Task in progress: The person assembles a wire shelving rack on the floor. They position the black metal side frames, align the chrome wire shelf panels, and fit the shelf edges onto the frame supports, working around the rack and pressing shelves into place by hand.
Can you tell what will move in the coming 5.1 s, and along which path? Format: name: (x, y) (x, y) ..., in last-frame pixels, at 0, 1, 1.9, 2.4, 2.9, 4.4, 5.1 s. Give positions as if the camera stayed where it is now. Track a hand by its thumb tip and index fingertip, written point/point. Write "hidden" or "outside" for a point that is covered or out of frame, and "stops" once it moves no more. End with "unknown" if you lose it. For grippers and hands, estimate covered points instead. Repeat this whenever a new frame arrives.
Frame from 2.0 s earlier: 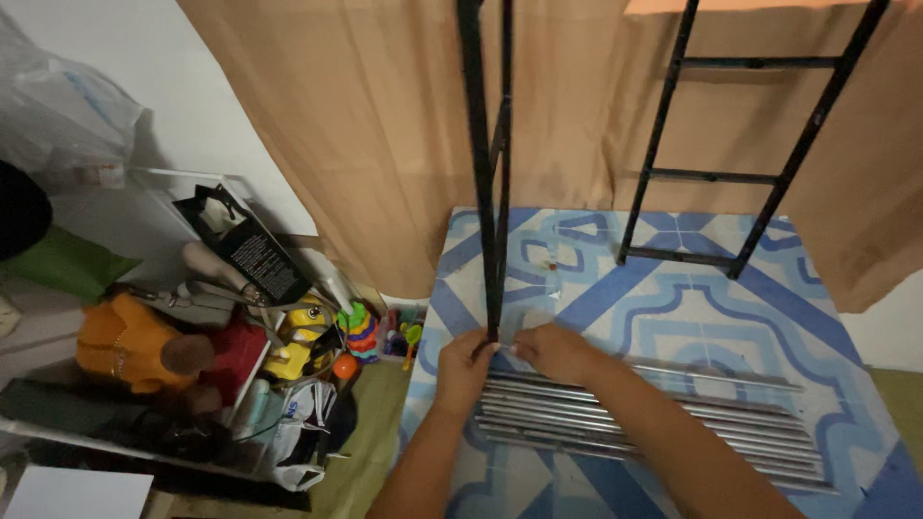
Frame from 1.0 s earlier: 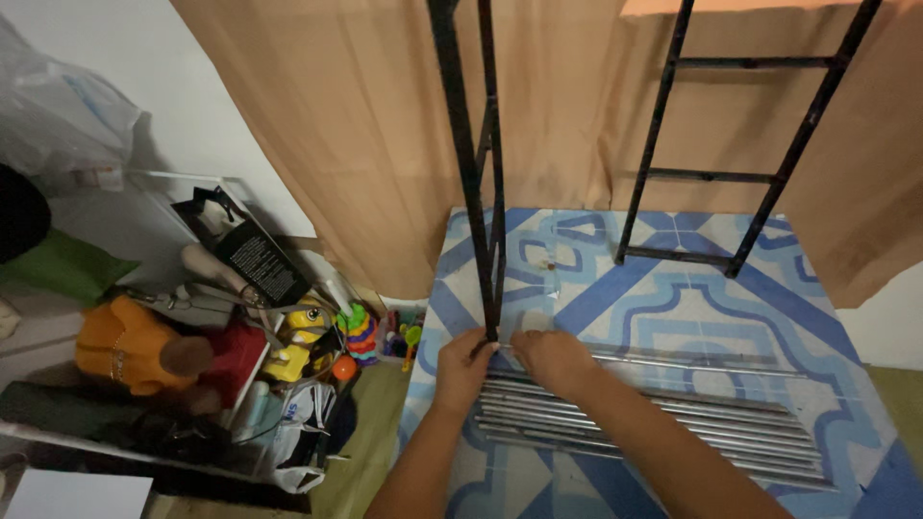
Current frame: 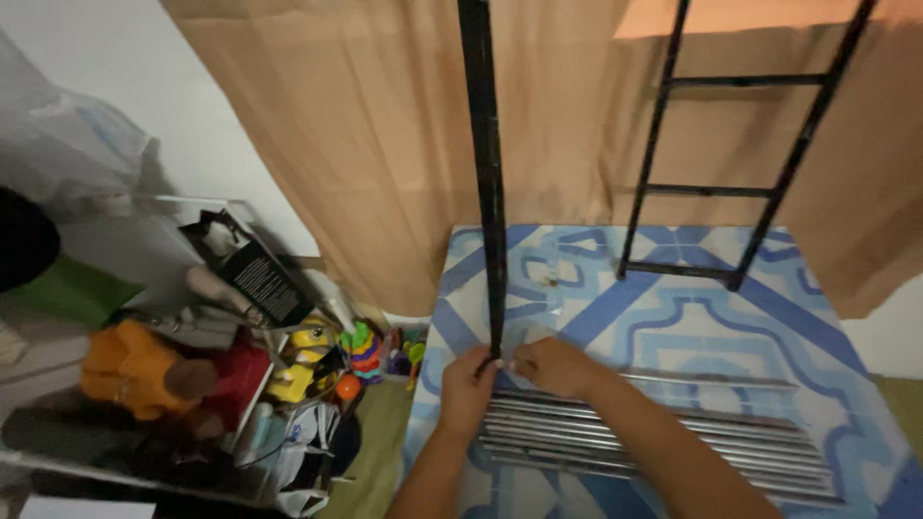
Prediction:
black metal side frame: (487, 161) (483, 165) (445, 178) stops
black metal side frame: (724, 141) (724, 141) (724, 141) (724, 141) (724, 141) (889, 32) outside
chrome metal rod: (646, 376) (621, 372) (606, 377) (604, 383) stops
left hand: (500, 356)/(498, 339) (508, 347)/(499, 327) (481, 360)/(466, 342) (668, 380)/(678, 373) (665, 371)/(665, 350) (721, 255)/(671, 195) (814, 310)/(789, 249)
right hand: (505, 368)/(512, 365) (745, 380)/(739, 369) (723, 386)/(715, 367) (722, 388)/(713, 369) (716, 359)/(711, 342) (834, 280)/(823, 253) (920, 372)/(893, 350)

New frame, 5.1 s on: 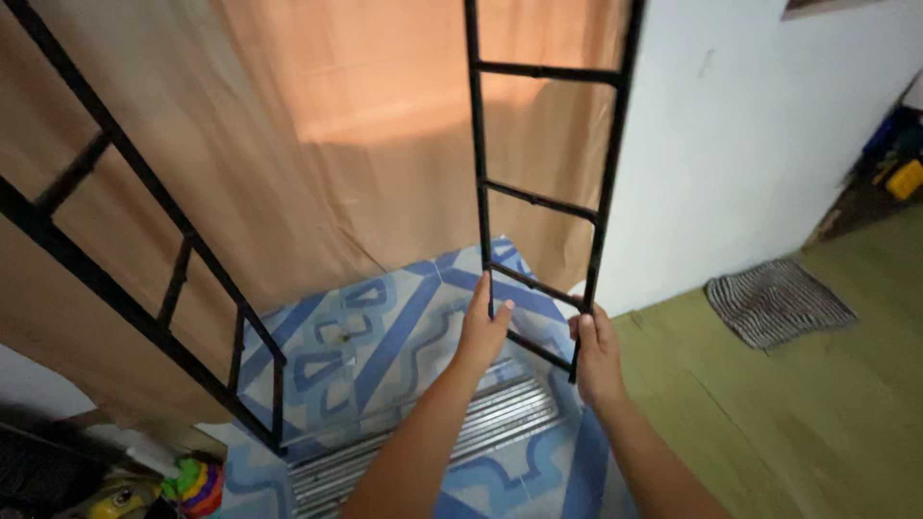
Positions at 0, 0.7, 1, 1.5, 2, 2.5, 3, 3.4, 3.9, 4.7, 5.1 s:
black metal side frame: (542, 187) (519, 183) (514, 188) (520, 179) (516, 181) (509, 187) stops
left hand: (517, 289)/(491, 252) (573, 286)/(569, 269) (561, 284)/(568, 272) (561, 282)/(561, 269) (568, 283)/(552, 277) (512, 363)/(510, 347) (515, 351)/(510, 350) (520, 356)/(516, 355) (520, 359)/(517, 358) (514, 361)/(513, 360) (515, 362)/(522, 347)
right hand: (583, 306)/(570, 297) (552, 326)/(542, 302) (538, 355)/(528, 336) (537, 331)/(530, 303) (537, 335)/(531, 311) (531, 337)/(530, 331) (531, 334)/(529, 333) (527, 332)/(526, 333) stops

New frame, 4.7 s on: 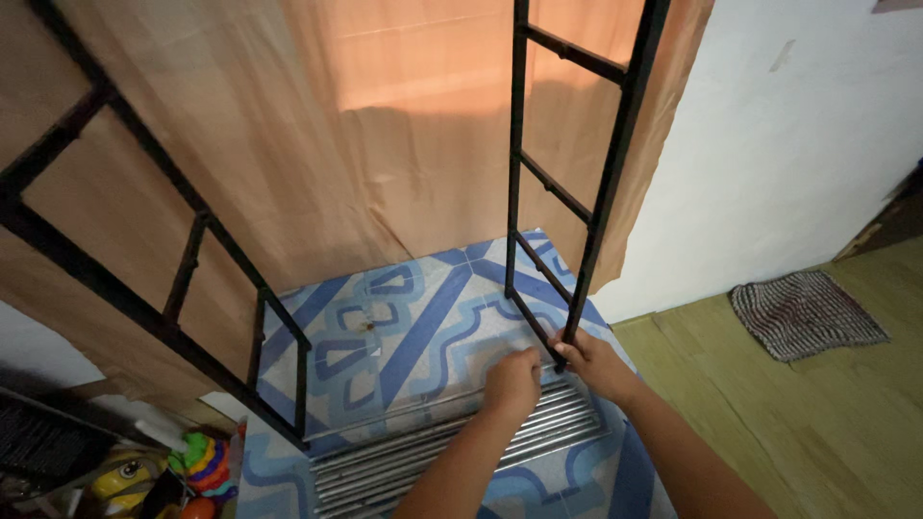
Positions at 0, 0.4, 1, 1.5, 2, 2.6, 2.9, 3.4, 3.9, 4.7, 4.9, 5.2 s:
left hand: (540, 364)/(539, 363) (541, 365)/(549, 350) (540, 380)/(559, 363) (537, 371)/(558, 358) (538, 368)/(556, 358) (544, 360)/(548, 360) (544, 366)/(534, 367) (542, 369)/(533, 369) (544, 375)/(534, 377) (550, 372)/(543, 370) (534, 380)/(528, 380) (540, 375)/(537, 372)

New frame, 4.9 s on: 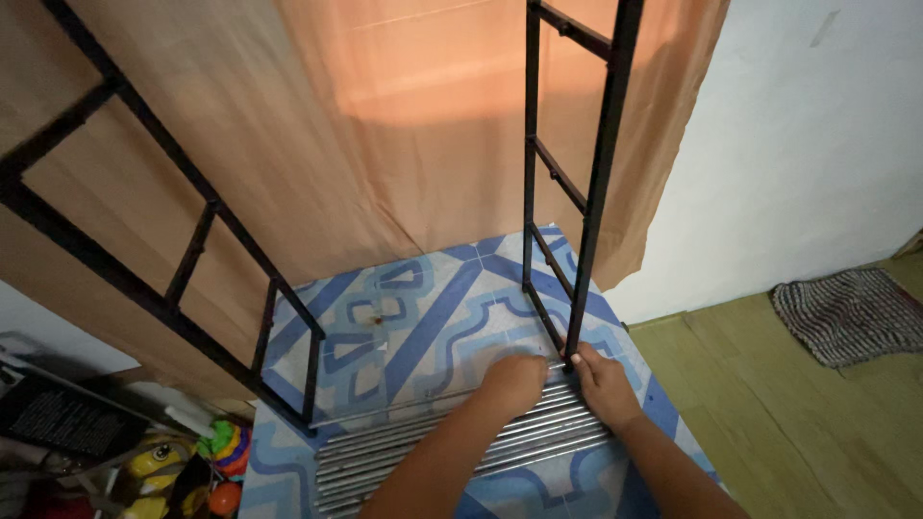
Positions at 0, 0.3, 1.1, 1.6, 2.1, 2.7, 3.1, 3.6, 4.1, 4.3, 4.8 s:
black metal side frame: (561, 176) (565, 172) (577, 166) (562, 173) (570, 168) (553, 170) (549, 172) (552, 168) (544, 204) stops
left hand: (548, 378)/(542, 377) (554, 372)/(552, 369) (551, 369)/(549, 368) (553, 364)/(547, 366) (561, 360)/(560, 359) (550, 359)/(550, 354) (555, 359)/(552, 354) (554, 353)/(545, 342) (479, 402)/(483, 387) (453, 441)/(457, 425) (437, 495)/(439, 477)
right hand: (572, 350)/(561, 340) (575, 347)/(564, 338) (572, 354)/(574, 344) (569, 356)/(574, 348) (573, 352)/(577, 346) (561, 346)/(568, 336) (557, 354)/(564, 328) (556, 346)/(564, 319) (591, 352)/(597, 341) (545, 421)/(540, 408) (486, 484)/(475, 469)

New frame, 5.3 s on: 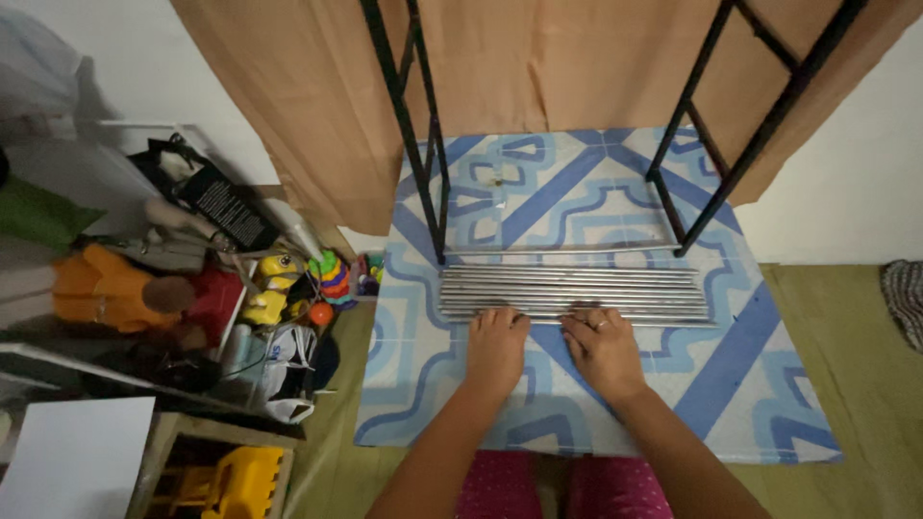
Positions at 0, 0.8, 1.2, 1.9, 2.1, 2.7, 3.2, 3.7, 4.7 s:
black metal side frame: (408, 72) (408, 72) (408, 72) (402, 77) (400, 82) (395, 88) (385, 90) (388, 88) (400, 90)
chrome metal rod: (574, 321) (599, 316) (623, 270) (565, 210) (577, 203) (578, 222) (576, 223) (583, 219) (575, 224)
left hand: (526, 328)/(531, 317) (523, 312)/(532, 293) (442, 260)/(439, 251) (437, 201)/(441, 200) (445, 208)/(446, 207) (450, 205)/(450, 213) stops
right hand: (566, 334)/(559, 317) (552, 319)/(539, 301) (555, 251)/(543, 232) (503, 206)/(491, 194) (513, 211)/(498, 201) (514, 227)/(503, 219) (482, 227)/(479, 222) (490, 233)/(484, 225) (457, 227)/(459, 227)

